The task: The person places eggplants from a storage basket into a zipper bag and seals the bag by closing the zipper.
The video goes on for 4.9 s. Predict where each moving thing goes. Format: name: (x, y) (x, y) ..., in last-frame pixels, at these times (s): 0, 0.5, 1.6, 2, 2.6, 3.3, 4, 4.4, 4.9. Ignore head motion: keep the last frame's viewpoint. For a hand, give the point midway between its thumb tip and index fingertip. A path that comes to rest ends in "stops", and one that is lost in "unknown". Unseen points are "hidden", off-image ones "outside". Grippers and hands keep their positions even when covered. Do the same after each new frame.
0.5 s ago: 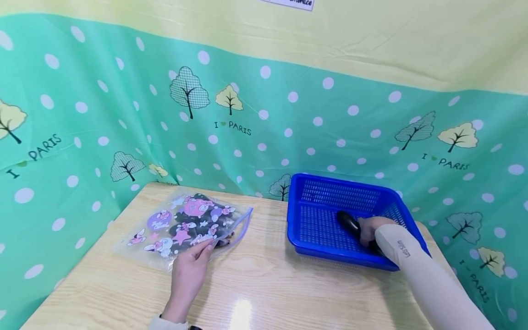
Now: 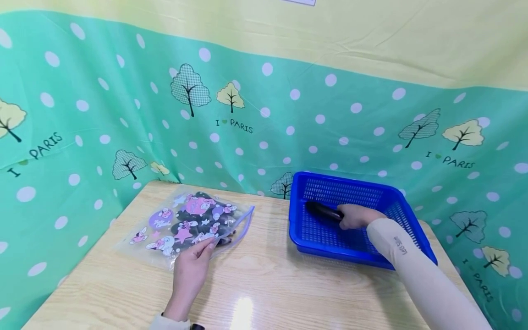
dark purple eggplant: (327, 214) (315, 196) (321, 190) (295, 214) (242, 237) (227, 228) (182, 246) hidden hidden
left hand: (209, 243) (209, 243) (209, 243) (209, 243) (206, 240) (206, 240) (207, 240) (207, 240) (224, 263)
right hand: (338, 222) (317, 196) (323, 192) (297, 220) (244, 240) (231, 230) (208, 231) (216, 233) (236, 241)

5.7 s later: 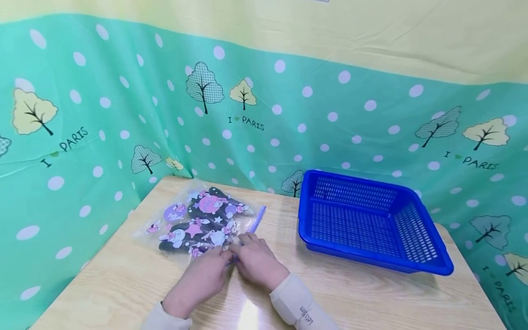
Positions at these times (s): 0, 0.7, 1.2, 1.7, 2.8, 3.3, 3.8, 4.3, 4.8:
clear zipper bag with cartoon print: (200, 224) (206, 212) (204, 210) (204, 210) (210, 212) (210, 231) (212, 236) (212, 220) (212, 220)
left hand: (225, 263) (215, 209) (213, 206) (202, 200) (197, 205) (248, 265) (218, 268) (217, 262) (271, 231)
right hand: (228, 255) (215, 205) (218, 206) (237, 212) (260, 221) (258, 212) (254, 227) (279, 265) (301, 244)

